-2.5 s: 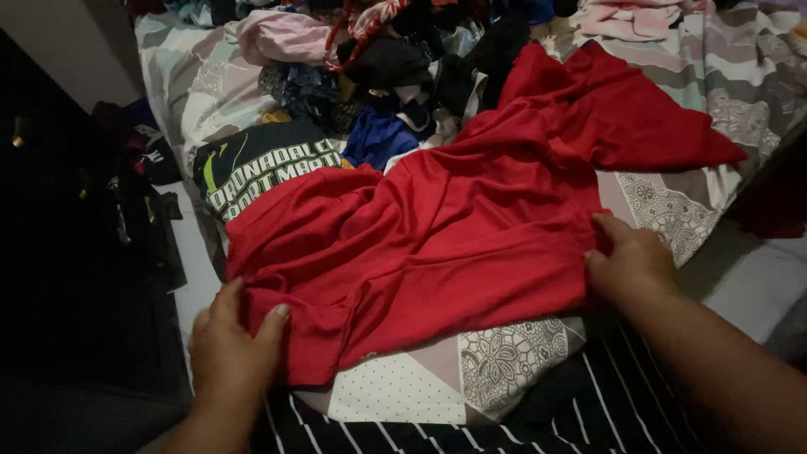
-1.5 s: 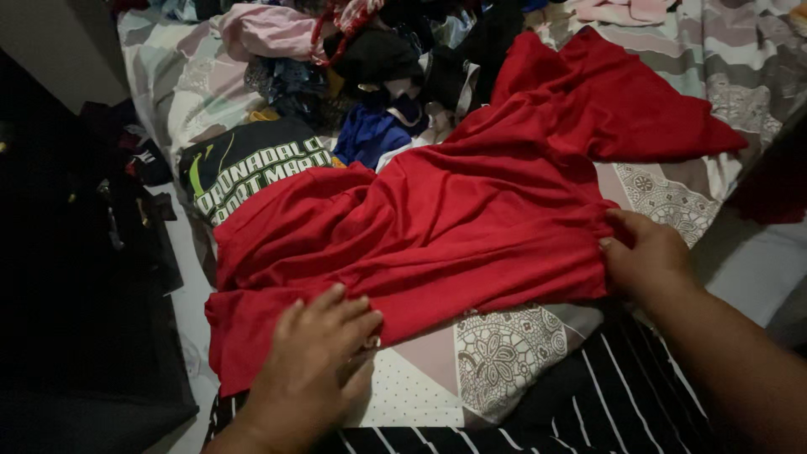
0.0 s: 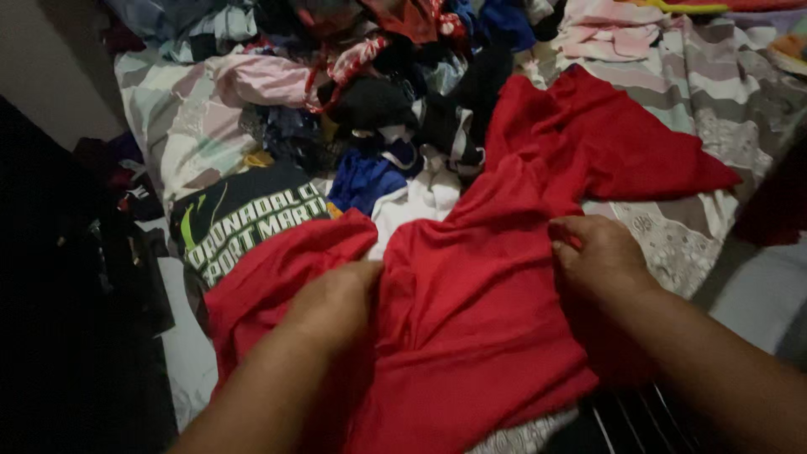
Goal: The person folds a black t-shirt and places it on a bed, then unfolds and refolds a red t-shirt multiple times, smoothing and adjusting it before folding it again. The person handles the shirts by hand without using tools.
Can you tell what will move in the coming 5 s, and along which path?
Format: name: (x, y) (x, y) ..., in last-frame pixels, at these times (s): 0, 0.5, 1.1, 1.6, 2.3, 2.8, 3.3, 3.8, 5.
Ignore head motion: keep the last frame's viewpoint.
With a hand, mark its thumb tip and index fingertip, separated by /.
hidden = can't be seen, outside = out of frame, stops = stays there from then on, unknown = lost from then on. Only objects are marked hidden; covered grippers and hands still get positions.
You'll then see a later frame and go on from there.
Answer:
red t-shirt with white lettering: (422, 328) (419, 308) (445, 310) (446, 315) (444, 329) (450, 317) (447, 311) (452, 290) (422, 347)
left hand: (365, 289)/(379, 273) (370, 300)/(376, 258) (357, 268)/(358, 267) (325, 240)/(331, 238) (374, 246)/(371, 237) (359, 202)/(355, 207) (342, 212)/(350, 199) (350, 190)/(347, 186) (339, 287)/(333, 281)
right hand: (555, 244)/(552, 221) (532, 169)/(537, 157) (580, 161)/(582, 152) (616, 179)/(623, 192) (632, 230)/(641, 244) (620, 188)/(620, 208) (609, 191)/(610, 170) (614, 137)/(614, 120) (456, 310)/(439, 276)

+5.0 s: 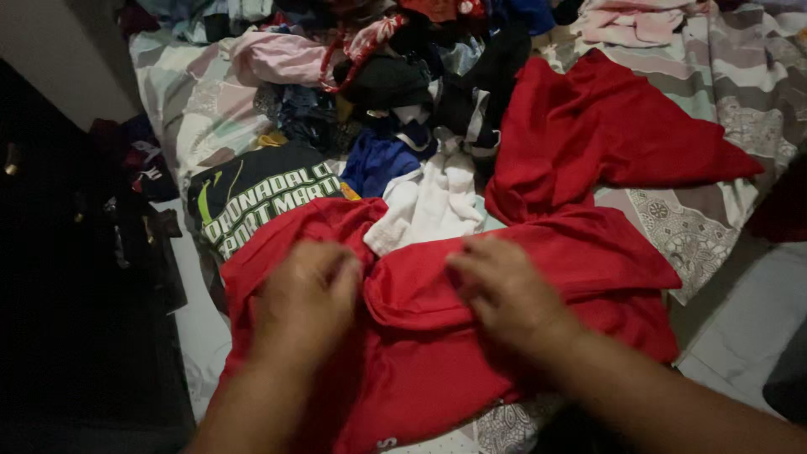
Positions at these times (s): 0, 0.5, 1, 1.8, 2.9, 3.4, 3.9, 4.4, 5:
red t-shirt with white lettering: (435, 328) (423, 335) (418, 327) (433, 335) (418, 338) (424, 321) (427, 333) (418, 336) (429, 328)
left hand: (352, 266)/(347, 260) (312, 231)/(302, 217) (289, 221)/(284, 210) (229, 306)/(232, 302) (231, 268)/(233, 241) (244, 397)/(258, 382) (226, 310)/(217, 317) (179, 265)/(187, 266) (247, 361)/(207, 343)
right hand: (469, 293)/(453, 258) (394, 277)/(387, 259) (358, 259)/(363, 257) (329, 295)/(328, 269) (347, 284)/(341, 276) (390, 409)/(357, 396) (435, 325)/(418, 287) (435, 333)/(421, 287) (308, 416)/(281, 382)

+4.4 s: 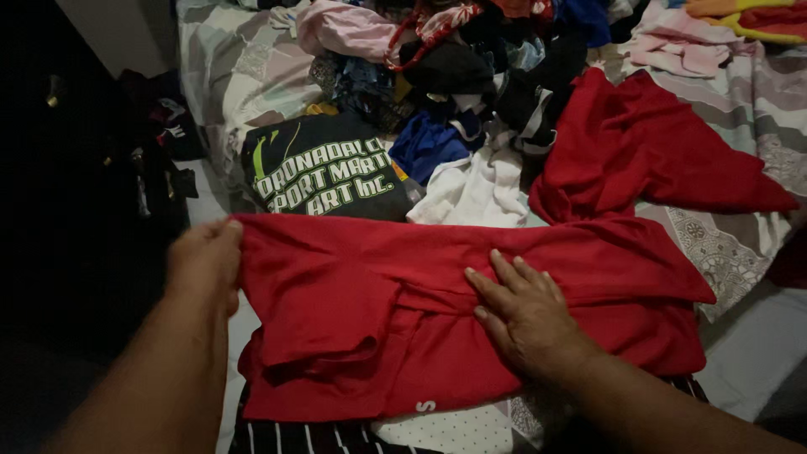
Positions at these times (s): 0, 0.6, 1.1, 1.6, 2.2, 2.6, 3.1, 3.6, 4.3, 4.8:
red t-shirt with white lettering: (460, 315) (483, 305) (481, 301) (486, 300) (481, 296) (483, 309) (476, 313) (465, 312) (475, 308) (477, 304)
left hand: (235, 218)/(238, 221) (299, 318)/(255, 297) (279, 310)/(269, 304) (311, 370)/(298, 357) (259, 355)/(264, 342) (289, 285)/(279, 284) (337, 270)/(324, 244) (428, 296)/(409, 265) (476, 239)/(469, 240) (461, 222)/(455, 222)
right hand: (477, 313)/(466, 269) (369, 371)/(345, 336) (385, 334)/(369, 321) (387, 334)/(373, 318) (385, 340)/(379, 334) (395, 279)/(393, 260) (443, 280)/(437, 242) (608, 253)/(612, 238) (647, 219)/(653, 222) (679, 214)/(679, 227)

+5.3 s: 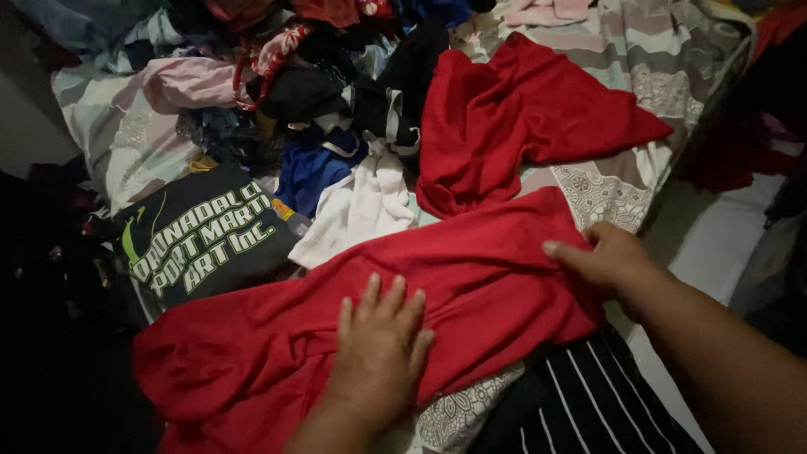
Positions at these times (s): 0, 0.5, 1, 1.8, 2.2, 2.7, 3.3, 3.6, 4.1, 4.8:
red t-shirt with white lettering: (372, 315) (363, 341) (311, 372) (305, 361) (306, 370) (309, 367) (306, 368) (308, 370) (338, 357) (373, 335)
left hand: (429, 335)/(420, 287) (361, 316)/(353, 295) (281, 320)/(305, 312) (409, 338)/(401, 347) (338, 310)/(336, 305) (331, 276)/(329, 258) (297, 309)/(264, 271) (349, 338)/(328, 294) (410, 321)/(387, 274) (267, 292)/(299, 281)
right hand: (547, 245)/(587, 240) (486, 241)/(480, 232) (417, 269)/(433, 245) (423, 292)/(434, 301) (402, 327)/(413, 306) (372, 392)/(335, 384) (419, 297)/(427, 273) (408, 291)/(431, 293) (466, 246)/(469, 243) (387, 206)/(398, 174)

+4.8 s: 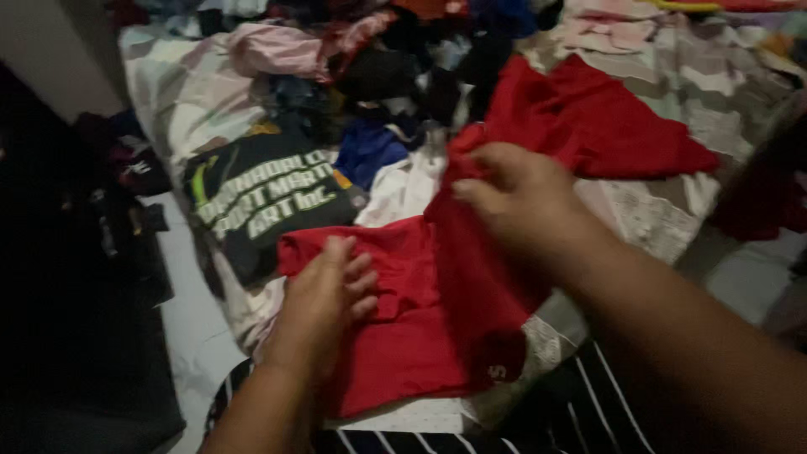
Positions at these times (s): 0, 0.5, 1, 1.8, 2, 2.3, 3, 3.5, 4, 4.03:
red t-shirt with white lettering: (422, 303) (361, 318) (364, 324) (279, 303) (285, 330) (311, 289) (403, 324) (454, 335) (580, 286) (589, 295)
left hand: (330, 251)/(351, 250) (291, 280)/(301, 275) (315, 308)/(287, 282) (257, 278)/(318, 274) (253, 279)/(316, 280) (256, 275)/(318, 279) (344, 307)/(354, 289) (406, 329)/(414, 314) (514, 277)/(499, 244) (516, 277)/(501, 244)
right hand: (458, 184)/(468, 158) (436, 265)/(442, 255) (391, 287)/(403, 290) outside/(211, 412) (364, 298)/(366, 266) (405, 284)/(382, 281) (450, 299)/(444, 300) (508, 308)/(480, 290) (638, 267)/(570, 249) (643, 263)/(574, 246)

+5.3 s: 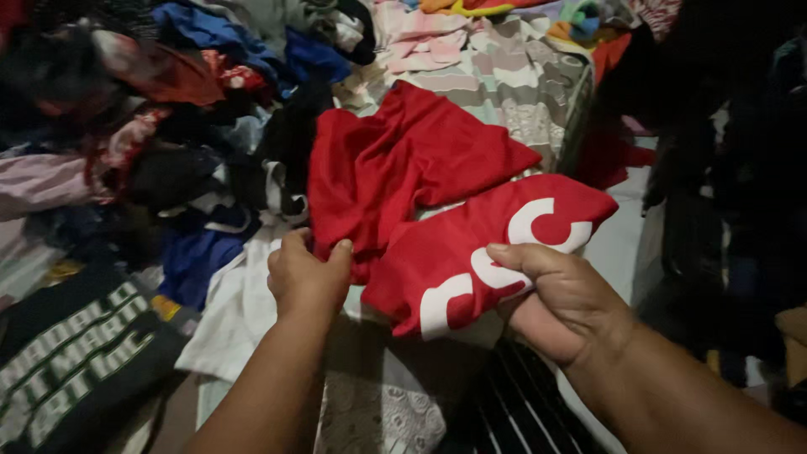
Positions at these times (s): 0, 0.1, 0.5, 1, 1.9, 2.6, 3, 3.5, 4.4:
red t-shirt with white lettering: (485, 252) (488, 249) (501, 247) (521, 239) (468, 151) (456, 156) (466, 164) stops
red garment with navy trim: (401, 164) (402, 162) (391, 171) (268, 278) (280, 236) (280, 236) (280, 236) (282, 288) outside
left hand: (345, 247)/(304, 238) (352, 248)/(306, 235) (282, 226)/(292, 233) (79, 203)/(97, 216) (397, 159)/(394, 145) (404, 176)/(392, 160) (423, 227)/(396, 185) (280, 373)/(260, 348) outside/(94, 441)
right hand: (492, 249)/(483, 218) (496, 249)/(483, 225) (515, 245)/(495, 233) (541, 237)/(516, 224) (507, 163)/(480, 139) (499, 156)/(501, 140) (501, 196)/(508, 163) (390, 325)/(384, 286) outside

